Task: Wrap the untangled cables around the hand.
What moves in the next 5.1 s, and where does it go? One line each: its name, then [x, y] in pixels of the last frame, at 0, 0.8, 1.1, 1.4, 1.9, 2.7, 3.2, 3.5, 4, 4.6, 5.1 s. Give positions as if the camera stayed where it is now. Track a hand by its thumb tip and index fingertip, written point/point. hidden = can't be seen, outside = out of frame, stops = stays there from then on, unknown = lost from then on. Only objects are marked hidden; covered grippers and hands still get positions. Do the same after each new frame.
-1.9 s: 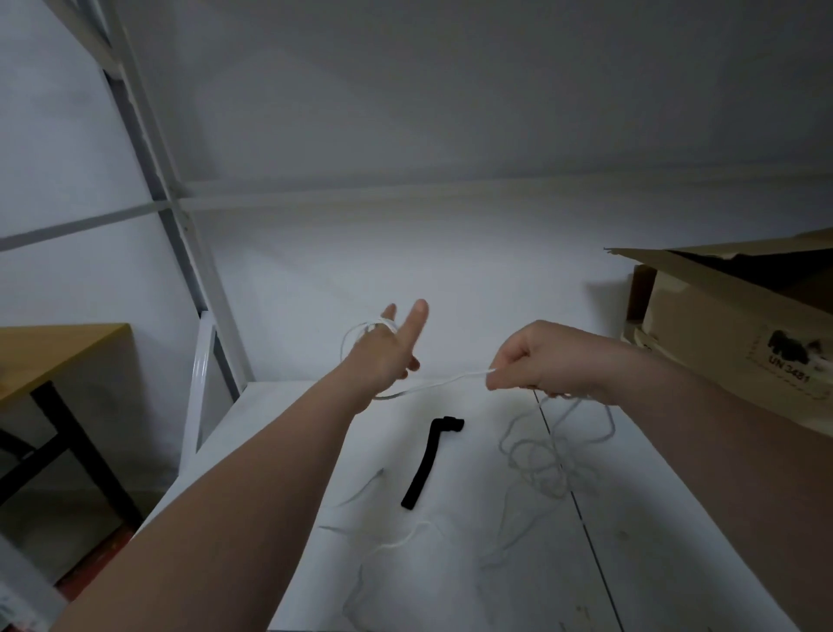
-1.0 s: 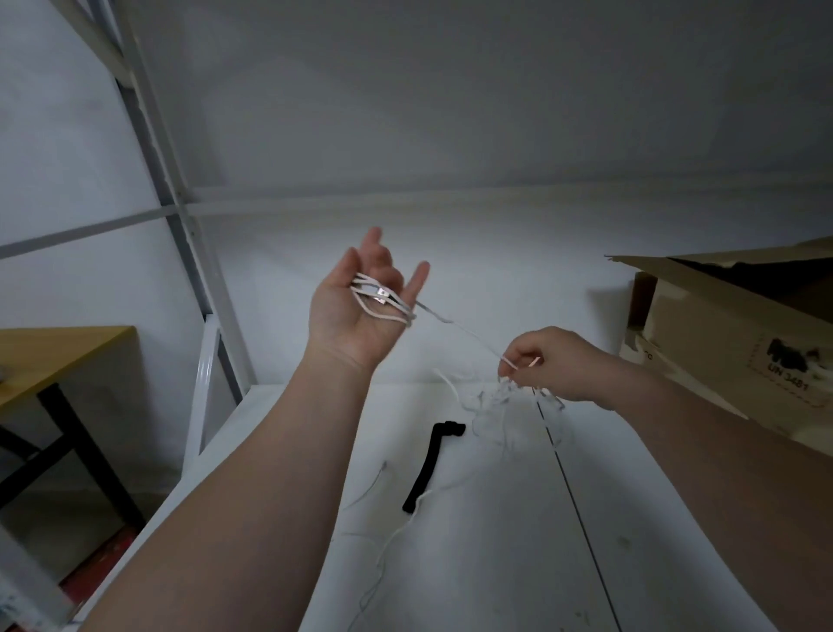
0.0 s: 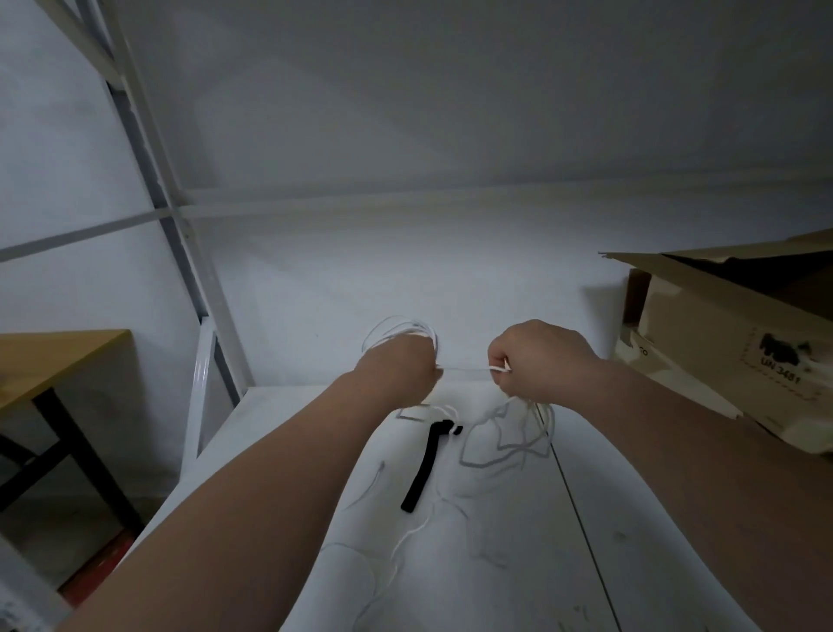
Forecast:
long tangled white cable: [469, 370] [451, 370] [408, 441] [451, 424] [472, 396] [483, 389] [464, 368] [449, 335] [441, 355] [456, 316] [455, 322]
left hand: [440, 359]/[418, 373] [379, 395]/[369, 412] [384, 377]/[372, 403] [427, 341]/[414, 361] [369, 358]/[369, 370] [484, 364]/[473, 364] [438, 353]/[456, 360] [350, 316]/[366, 323] [419, 307]/[422, 321] [422, 322]/[425, 332] [429, 323]/[426, 335]
right hand: [506, 366]/[494, 376] [490, 360]/[500, 357] [493, 349]/[499, 356] [433, 420]/[429, 411] [472, 355]/[471, 358] [462, 344]/[476, 344] [494, 336]/[494, 342] [560, 325]/[558, 333] [461, 311]/[454, 330] [500, 307]/[496, 313] [479, 332]/[491, 327]

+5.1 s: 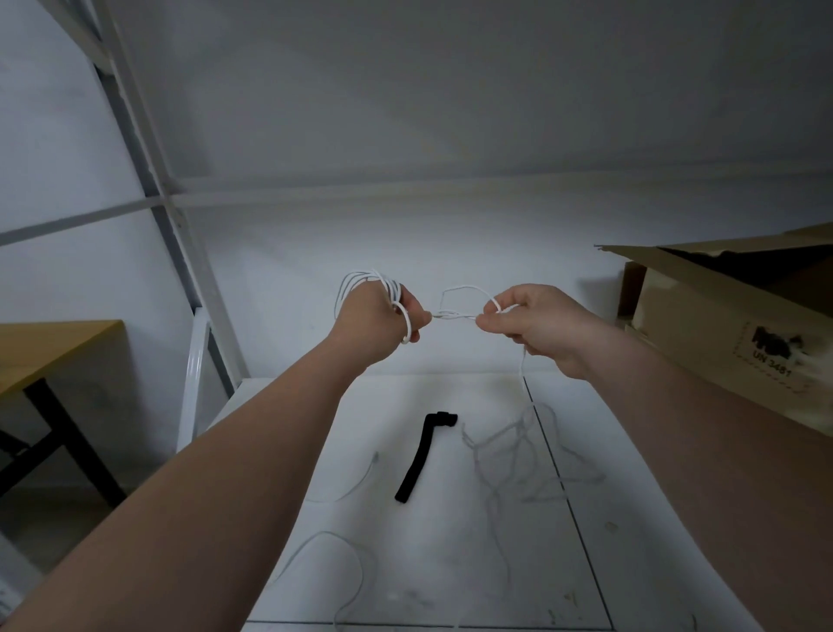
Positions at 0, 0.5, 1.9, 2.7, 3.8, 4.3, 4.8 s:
long tangled white cable: [449, 313] [450, 306] [475, 314] [445, 288] [454, 282] [444, 296] [454, 326]
left hand: [423, 313]/[420, 326] [429, 309]/[431, 316] [418, 314]/[419, 320] [414, 279]/[416, 290] [417, 288]/[414, 296] [446, 314]/[437, 323] [440, 381]/[430, 390]
right hand: [473, 323]/[485, 318] [481, 329]/[473, 322] [525, 308]/[538, 318] [468, 305]/[490, 306] [482, 304]/[475, 316] [482, 280]/[481, 297] [559, 255]/[543, 278]

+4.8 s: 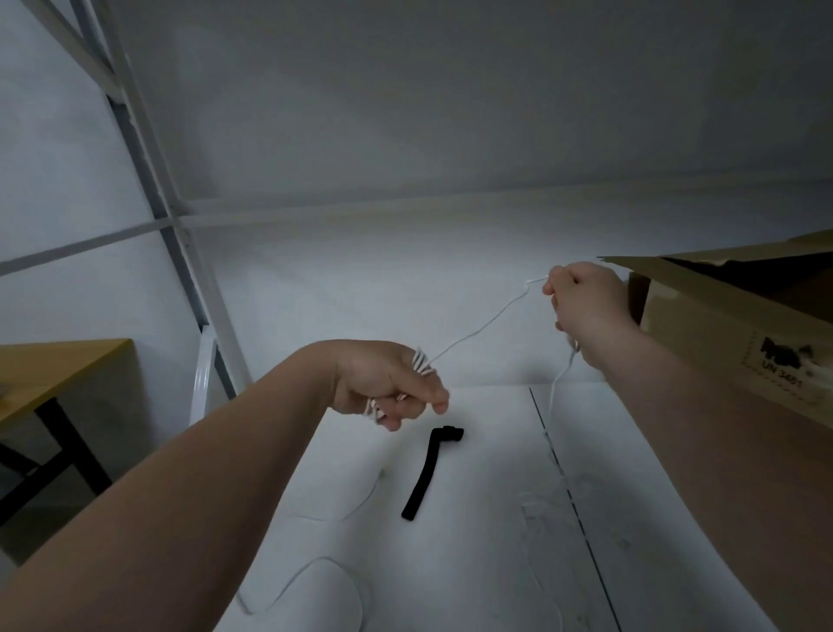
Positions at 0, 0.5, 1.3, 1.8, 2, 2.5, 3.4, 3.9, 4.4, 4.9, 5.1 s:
long tangled white cable: [456, 343] [410, 353] [447, 353] [454, 349] [446, 348] [430, 370] [436, 309] [453, 354] [454, 345] [386, 315] [416, 337]
left hand: [443, 399]/[433, 408] [388, 267]/[391, 262] [440, 349]/[419, 371] [468, 363]/[453, 392] [465, 341]/[451, 368] [454, 315]/[447, 343] [411, 248]/[441, 237] [437, 301]/[440, 364] [440, 302]/[451, 321] [363, 252]/[375, 258] [426, 301]/[433, 328]
right hand: [560, 269]/[544, 293] [455, 396]/[442, 385] [477, 337]/[472, 367] [463, 313]/[469, 322] [473, 312]/[445, 314] [468, 305]/[456, 323] [438, 339]/[430, 364] [467, 349]/[473, 360] [451, 341]/[461, 342] [475, 386]/[462, 390] [463, 369]/[432, 370]

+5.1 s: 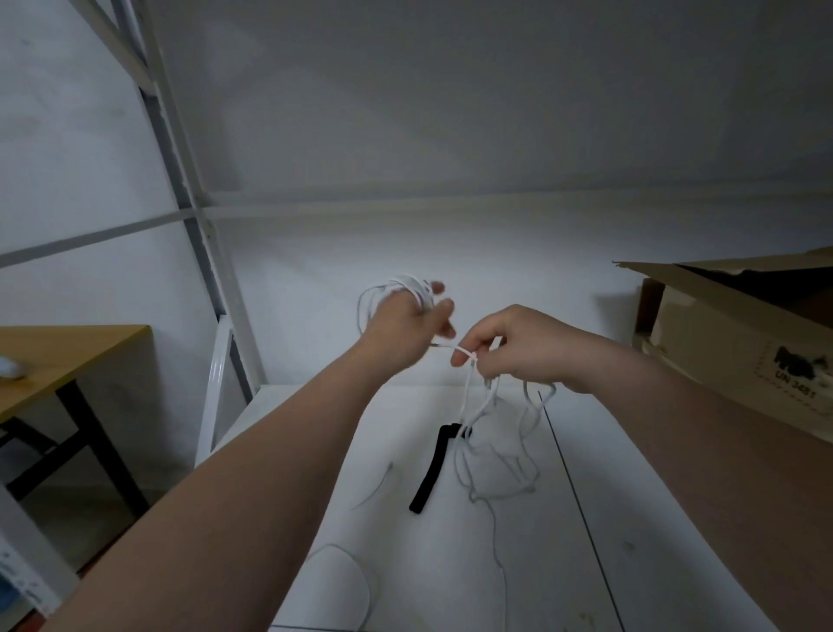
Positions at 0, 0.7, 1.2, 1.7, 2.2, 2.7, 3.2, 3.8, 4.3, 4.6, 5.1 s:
long tangled white cable: [436, 332] [451, 366] [465, 368] [463, 374] [452, 366] [422, 364] [406, 363] [413, 313] [418, 310] [411, 311] [346, 284]
left hand: [446, 298]/[453, 324] [437, 439]/[463, 422] [468, 407]/[486, 387] [483, 404]/[492, 397] [461, 382]/[476, 380] [438, 384]/[467, 366] [429, 375]/[434, 362] [375, 296]/[363, 298] [344, 276]/[334, 283] [433, 262]/[431, 276] [320, 262]/[307, 269]
right hand: [481, 364]/[451, 365] [437, 418]/[409, 318] [463, 402]/[460, 367] [474, 384]/[476, 368] [498, 365]/[483, 357] [497, 333]/[500, 330] [499, 340]/[517, 336] [498, 308]/[495, 315] [605, 337]/[604, 349] [442, 308]/[431, 299] [530, 366]/[514, 361]

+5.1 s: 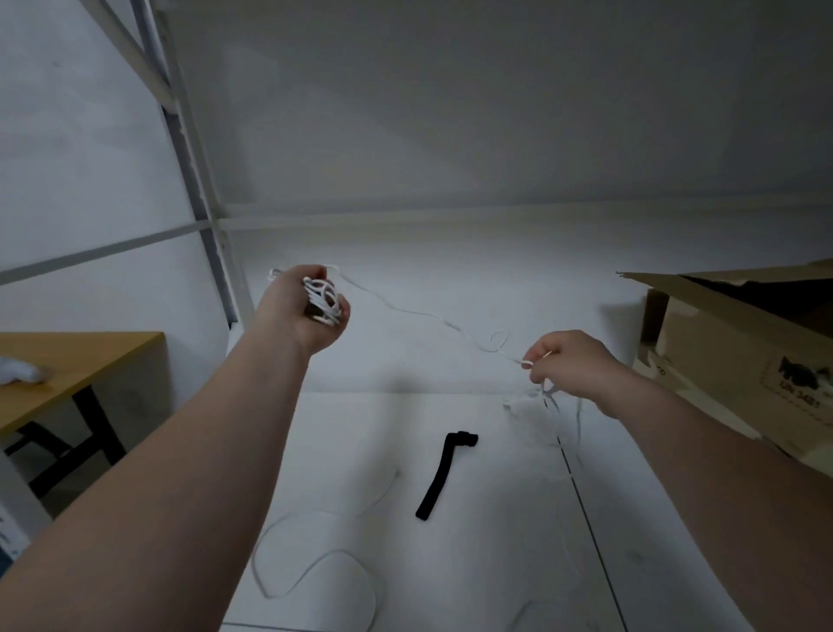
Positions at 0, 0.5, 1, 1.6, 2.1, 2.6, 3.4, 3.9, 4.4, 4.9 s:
long tangled white cable: [358, 293] [415, 329] [407, 338] [438, 343] [452, 351] [457, 352] [459, 379] [450, 387] [425, 349] [430, 345]
left hand: [333, 271]/[321, 278] [433, 297]/[459, 305] [426, 317]/[456, 329] [442, 330]/[466, 317] [433, 358]/[457, 343] [466, 339]/[482, 337] [468, 384]/[480, 373] [469, 384]/[471, 383] [431, 318]/[434, 322] [434, 323]/[439, 324]
right hand: [535, 374]/[519, 369] [451, 309]/[471, 263] [457, 319]/[457, 329] [454, 324]/[458, 337] [447, 335]/[449, 347] [452, 332]/[461, 343] [456, 357]/[461, 364] [458, 359]/[456, 350] [481, 368]/[475, 366] [454, 330]/[448, 362]

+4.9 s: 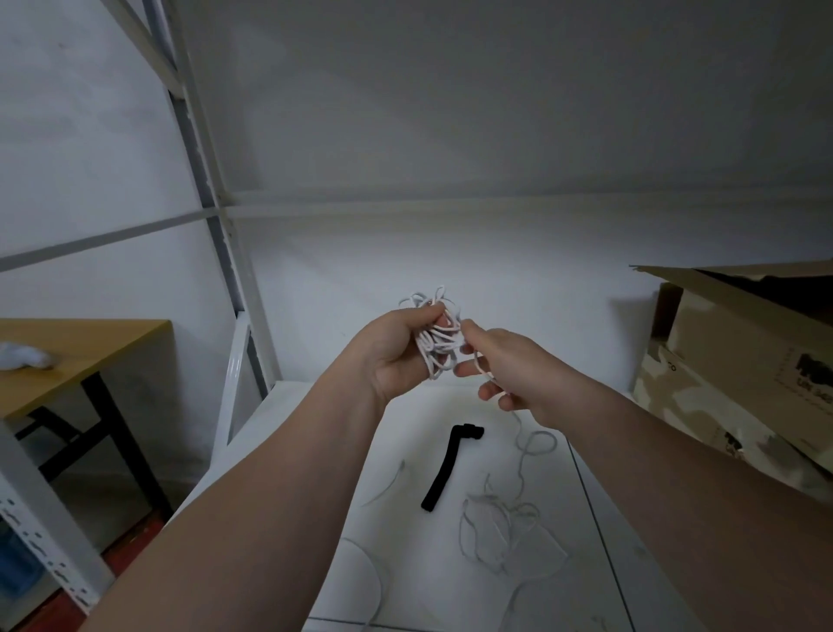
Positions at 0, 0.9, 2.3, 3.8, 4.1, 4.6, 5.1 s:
long tangled white cable: [440, 336] [453, 344] [471, 349] [446, 360] [461, 395] [419, 349] [412, 327]
left hand: [444, 315]/[450, 316] [461, 323]/[470, 328] [470, 317]/[480, 314] [450, 287]/[465, 318] [497, 386]/[510, 370] [419, 301]/[434, 299] [413, 277]/[427, 265]
right hand: [465, 321]/[458, 354] [469, 333]/[457, 370] [466, 337]/[463, 346] [447, 377]/[448, 387] [501, 369]/[492, 352] [477, 335]/[492, 326] [504, 381]/[498, 397]

